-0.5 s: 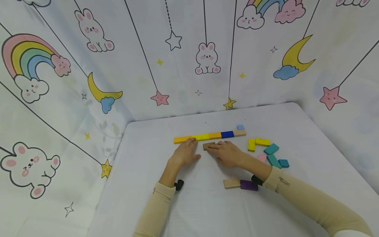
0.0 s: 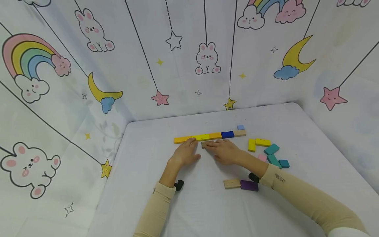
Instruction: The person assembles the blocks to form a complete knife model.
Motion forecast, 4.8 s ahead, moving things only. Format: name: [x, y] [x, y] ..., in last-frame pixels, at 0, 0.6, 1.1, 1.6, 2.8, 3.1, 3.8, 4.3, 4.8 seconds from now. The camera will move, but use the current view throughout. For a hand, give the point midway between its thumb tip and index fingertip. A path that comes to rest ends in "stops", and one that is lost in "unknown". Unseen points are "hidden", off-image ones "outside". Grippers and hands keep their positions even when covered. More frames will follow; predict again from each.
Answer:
light natural wood block: [232, 184] [232, 184] [232, 184] [232, 184] [232, 184] [232, 184] [232, 183] [231, 178] [229, 173]
right hand: [211, 152] [209, 151] [208, 150] [208, 150] [226, 177] [230, 185] [235, 195] [233, 192] [231, 186]

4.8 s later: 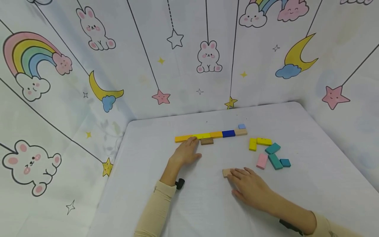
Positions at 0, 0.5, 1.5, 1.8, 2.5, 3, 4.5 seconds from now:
light natural wood block: [230, 172] [229, 166] [227, 157] [226, 155] [224, 149] [222, 147] [220, 140]
right hand: [232, 185] [231, 179] [228, 168] [228, 166] [225, 161] [224, 157] [221, 150]

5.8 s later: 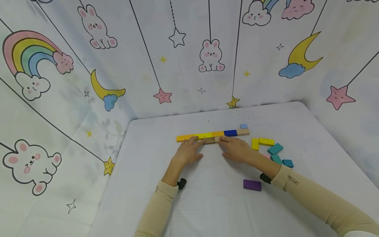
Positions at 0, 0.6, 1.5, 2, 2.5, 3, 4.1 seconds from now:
yellow rectangular block: [255, 144] [255, 144] [255, 144] [255, 144] [256, 145] [253, 144] [244, 145]
right hand: [222, 149] [222, 149] [245, 150] [259, 150] [260, 154] [258, 156] [247, 157]

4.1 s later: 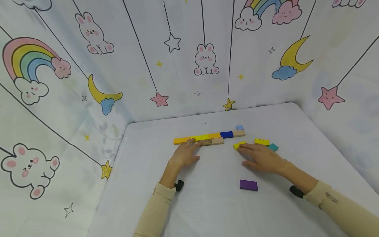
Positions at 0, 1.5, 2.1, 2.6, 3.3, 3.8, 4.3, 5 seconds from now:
yellow rectangular block: [240, 145] [233, 142] [231, 140] stops
right hand: [242, 158] [234, 154] [232, 153] unknown

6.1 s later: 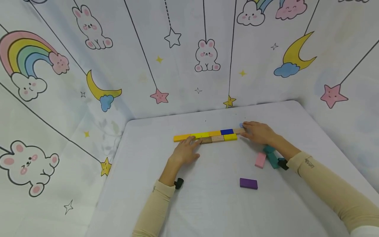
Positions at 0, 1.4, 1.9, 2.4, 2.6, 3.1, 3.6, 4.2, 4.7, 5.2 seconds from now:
small light blue block: [243, 125] [252, 130] [251, 133] [250, 134] [249, 135] [244, 137] [241, 136] stops
right hand: [244, 130] [253, 134] [253, 138] [251, 141] [250, 142] [247, 144] [243, 144] stops

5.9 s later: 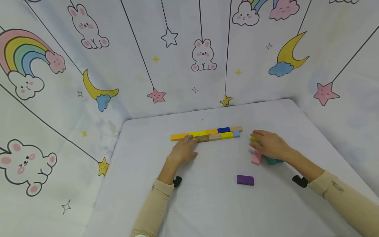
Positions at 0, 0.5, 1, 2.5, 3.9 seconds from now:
yellow rectangular block: [258, 138] [258, 138] [257, 138] [238, 143] [226, 144]
right hand: [253, 141] [260, 144] [259, 146] [241, 154] [228, 155]

